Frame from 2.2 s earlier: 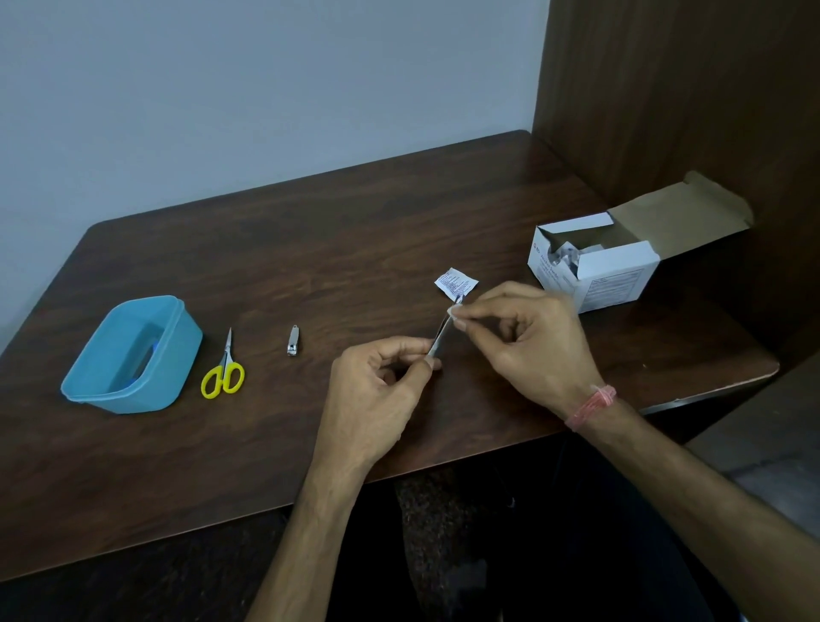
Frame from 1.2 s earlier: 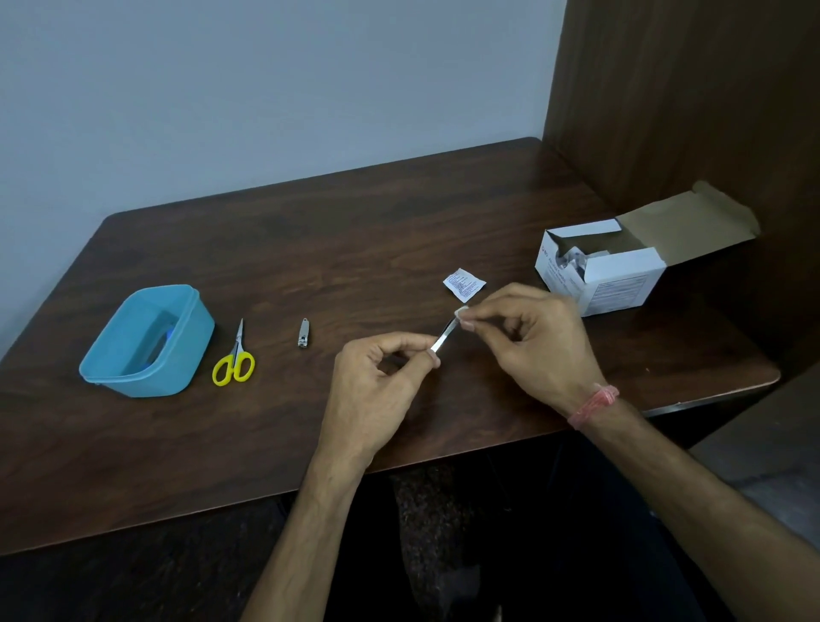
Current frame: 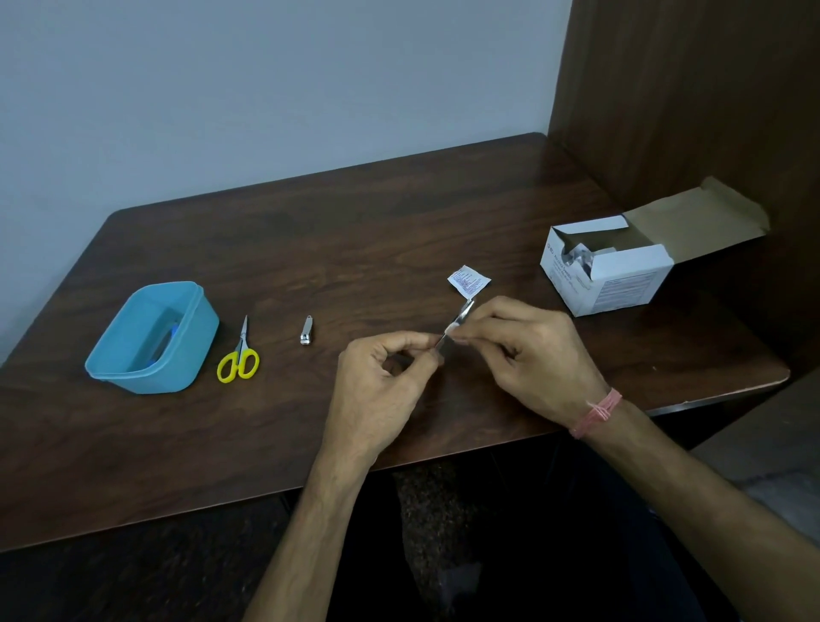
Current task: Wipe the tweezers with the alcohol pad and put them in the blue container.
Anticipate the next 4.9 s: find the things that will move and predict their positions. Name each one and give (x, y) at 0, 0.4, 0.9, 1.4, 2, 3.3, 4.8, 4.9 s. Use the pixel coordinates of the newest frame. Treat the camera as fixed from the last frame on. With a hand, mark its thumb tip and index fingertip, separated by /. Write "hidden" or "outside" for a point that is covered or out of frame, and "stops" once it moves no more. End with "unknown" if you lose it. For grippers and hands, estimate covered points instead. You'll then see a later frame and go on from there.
small white alcohol pad: (451, 328) (448, 325) (457, 319) (438, 310) (443, 313) (444, 319) (458, 309) (451, 316)
left hand: (432, 349)/(445, 346) (435, 348)/(445, 345) (435, 360)/(442, 354) (445, 370)/(438, 361) (450, 363)/(446, 329) (428, 342)/(443, 341) (420, 336)/(439, 330) (420, 336)/(439, 331)
right hand: (476, 328)/(460, 324) (471, 327)/(455, 320) (474, 323)/(464, 319) (453, 319)/(448, 313) (458, 319)/(456, 314) (454, 326)/(450, 314) (466, 311)/(466, 306) (463, 313)/(463, 309)

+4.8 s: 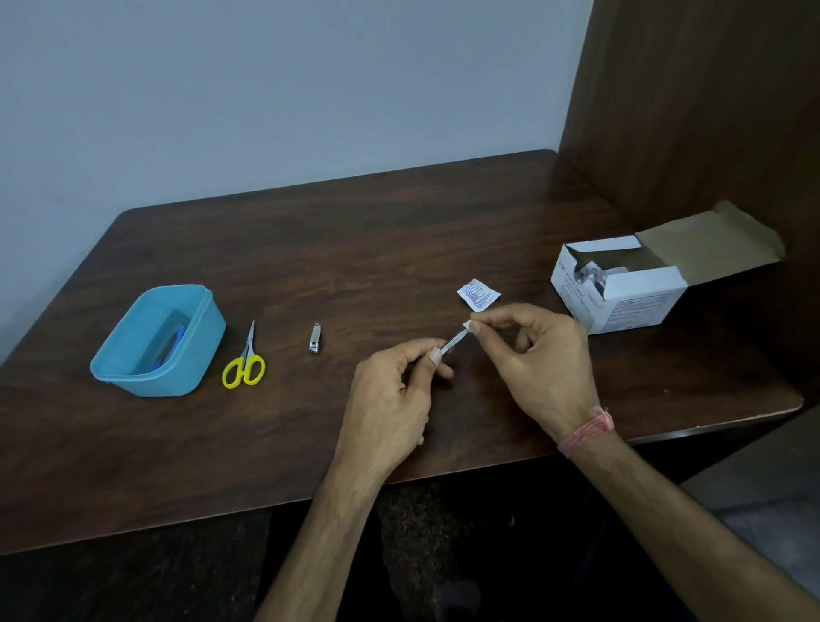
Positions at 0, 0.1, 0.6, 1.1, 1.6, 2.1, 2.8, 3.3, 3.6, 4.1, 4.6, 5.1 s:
metal tweezers: (451, 342) (450, 345) (452, 343) (453, 344) (453, 337) (464, 344) (454, 330) (459, 325) (461, 330) (454, 335) stops
small white alcohol pad: (468, 324) (461, 331) (467, 322) (468, 324) (498, 304) (457, 332) (443, 345) (454, 335) stops
left hand: (429, 350)/(448, 345) (429, 350)/(448, 345) (428, 350)/(448, 344) (427, 354)/(446, 345) (427, 351)/(442, 348) (432, 360)/(454, 342) (430, 354)/(440, 332) (435, 356)/(446, 333) (434, 359)/(451, 342) (440, 376)/(446, 355) (443, 373)/(468, 340) (447, 358)/(465, 341)
right hand: (476, 327)/(476, 322) (473, 328)/(474, 325) (476, 324)/(478, 321) (476, 323)/(484, 325) (503, 303)/(509, 306) (469, 339)/(470, 333) (454, 349)/(458, 344) (463, 341)/(466, 335) (462, 346)/(468, 342) (459, 349)/(467, 344) (461, 344)/(469, 339) (463, 337)/(470, 334)

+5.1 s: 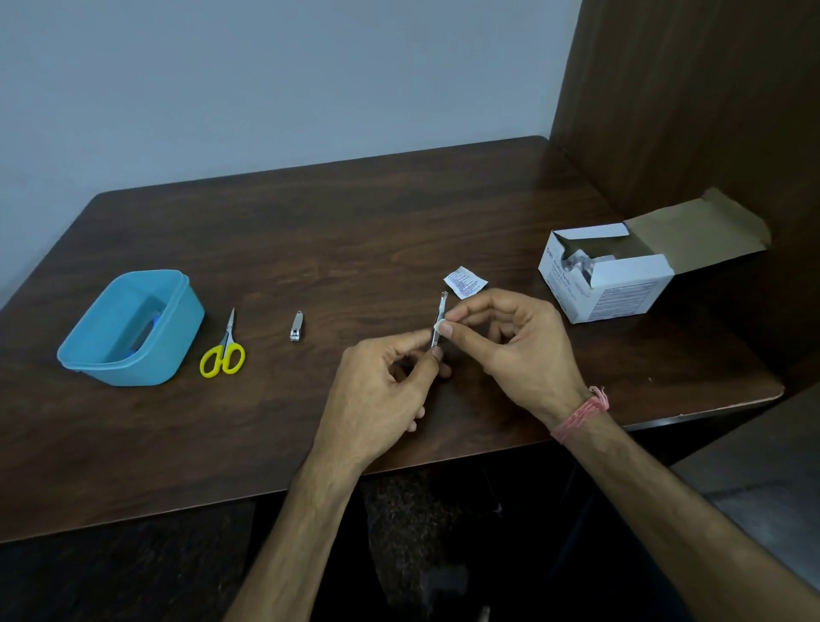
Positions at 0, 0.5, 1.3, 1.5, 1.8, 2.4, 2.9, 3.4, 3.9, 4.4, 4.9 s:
small white alcohol pad: (439, 326) (439, 327) (437, 333) (441, 328) (447, 324) (438, 334) (450, 319) (467, 298) (452, 308) (460, 303) (476, 311)
left hand: (432, 346)/(450, 328) (429, 343)/(447, 331) (432, 346)/(450, 333) (434, 348)/(450, 330) (434, 348)/(455, 335) (430, 343)/(454, 337) (430, 340)/(456, 338) (419, 334)/(442, 337) (415, 330)/(442, 340) (423, 335)/(450, 337) (429, 341)/(456, 339)
right hand: (448, 325)/(455, 321) (445, 327)/(446, 318) (449, 335)/(450, 328) (451, 331)/(454, 326) (453, 326)/(459, 324) (449, 331)/(454, 331) (455, 319)/(463, 319) (472, 298)/(482, 301) (460, 316)/(459, 309) (467, 309)/(470, 300) (476, 316)/(468, 312)

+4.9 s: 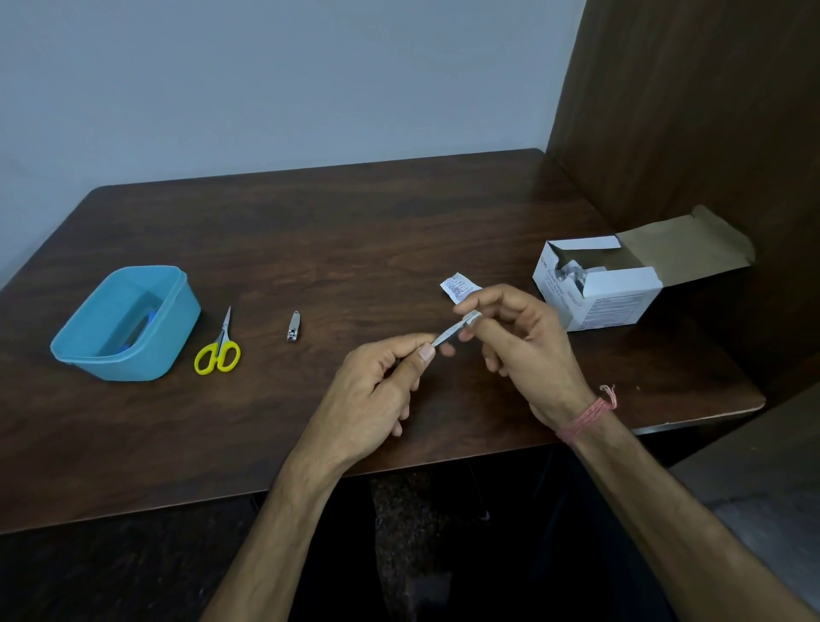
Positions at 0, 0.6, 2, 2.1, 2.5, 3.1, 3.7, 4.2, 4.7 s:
metal tweezers: (447, 333) (439, 334) (445, 347) (445, 347) (442, 338) (434, 339) (417, 321) (428, 331) (426, 333)
small white alcohol pad: (471, 317) (459, 318) (440, 346) (440, 347) (451, 334) (447, 336) (467, 310) (457, 323) (454, 325)
left hand: (425, 345)/(451, 343) (419, 342)/(446, 357) (423, 341)/(436, 348) (423, 343)/(435, 347) (414, 335)/(425, 339) (408, 333)/(416, 338) (391, 322)/(398, 328) (403, 331)/(411, 335) (403, 330)/(411, 336)
right hand: (472, 322)/(463, 318) (463, 328)/(454, 323) (439, 357)/(434, 334) (439, 358)/(435, 335) (442, 345)/(443, 327) (445, 346)/(443, 328) (475, 318)/(472, 303) (462, 330)/(459, 321) (462, 329)/(454, 320)

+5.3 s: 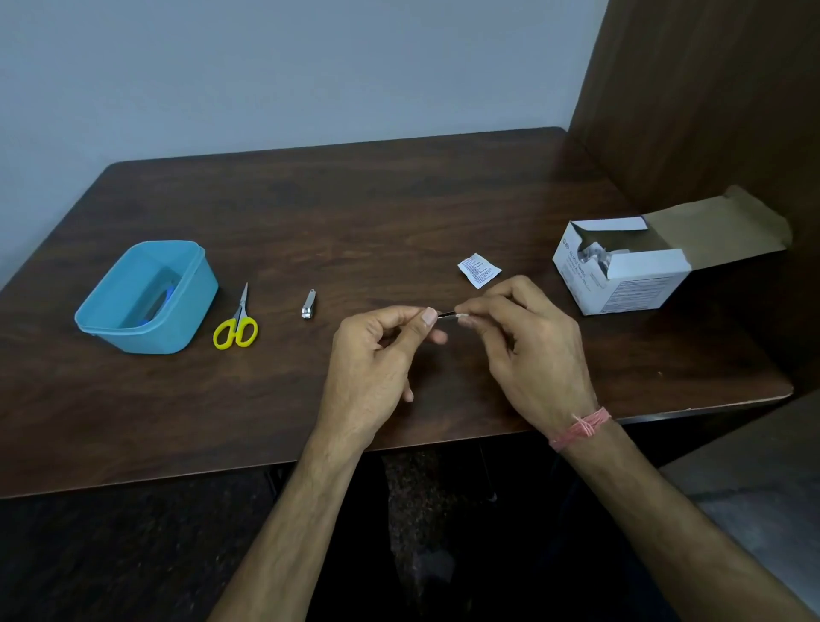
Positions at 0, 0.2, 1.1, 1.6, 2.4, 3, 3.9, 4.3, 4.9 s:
metal tweezers: (445, 315) (444, 314) (450, 322) (454, 323) (451, 306) (453, 310) (462, 319) (456, 317) (451, 317)
small white alcohol pad: (463, 314) (466, 312) hidden hidden (504, 289) (487, 295) (489, 293) (475, 300) (458, 307)
left hand: (423, 311)/(436, 320) (423, 310)/(438, 321) (434, 318)/(453, 327) (440, 320)/(463, 323) (414, 307)/(435, 304) (429, 320)/(438, 306) (436, 331)/(456, 325) (436, 323)/(456, 325) (432, 322)/(455, 327)
right hand: (475, 313)/(468, 308) (477, 310)/(471, 304) (471, 321)/(462, 313) (472, 318)/(466, 311) (507, 292)/(508, 287) (487, 300)/(492, 296) (492, 298)/(496, 296) (483, 305)/(485, 294) (470, 315)/(466, 305)

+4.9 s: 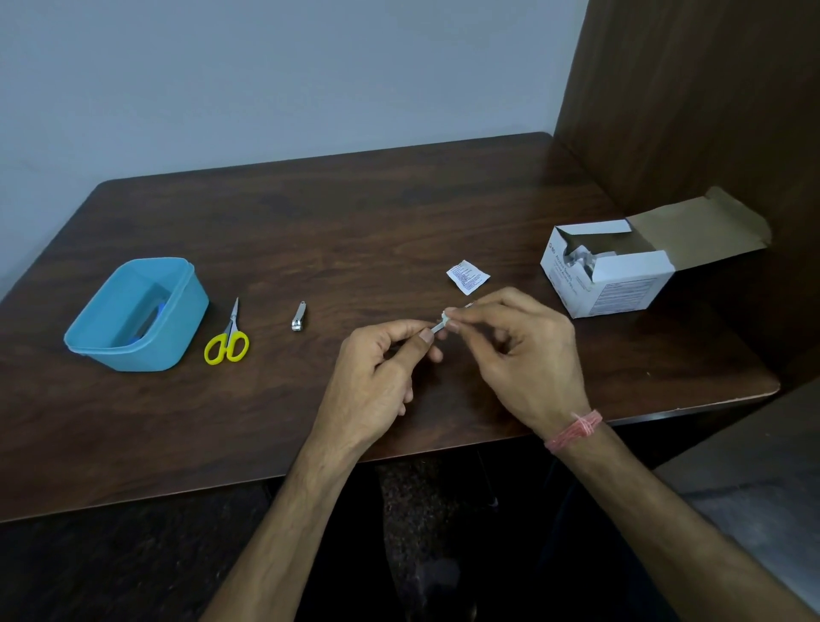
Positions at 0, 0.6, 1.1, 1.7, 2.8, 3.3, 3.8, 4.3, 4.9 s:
metal tweezers: (439, 326) (445, 320) (443, 318) (445, 317) (444, 322) (446, 316) (451, 311) (452, 321) (457, 323)
small white alcohol pad: (446, 315) (437, 324) (450, 311) (446, 317) (469, 298) (435, 328) (436, 330) (468, 300) (481, 295)
right hand: (459, 323)/(454, 313) (457, 329)/(449, 325) (464, 317)/(460, 315) (462, 325)/(455, 317) (480, 307)/(475, 295) (459, 332)/(443, 322) (452, 329)/(444, 319) (477, 306)/(475, 297) (488, 303)/(484, 292)

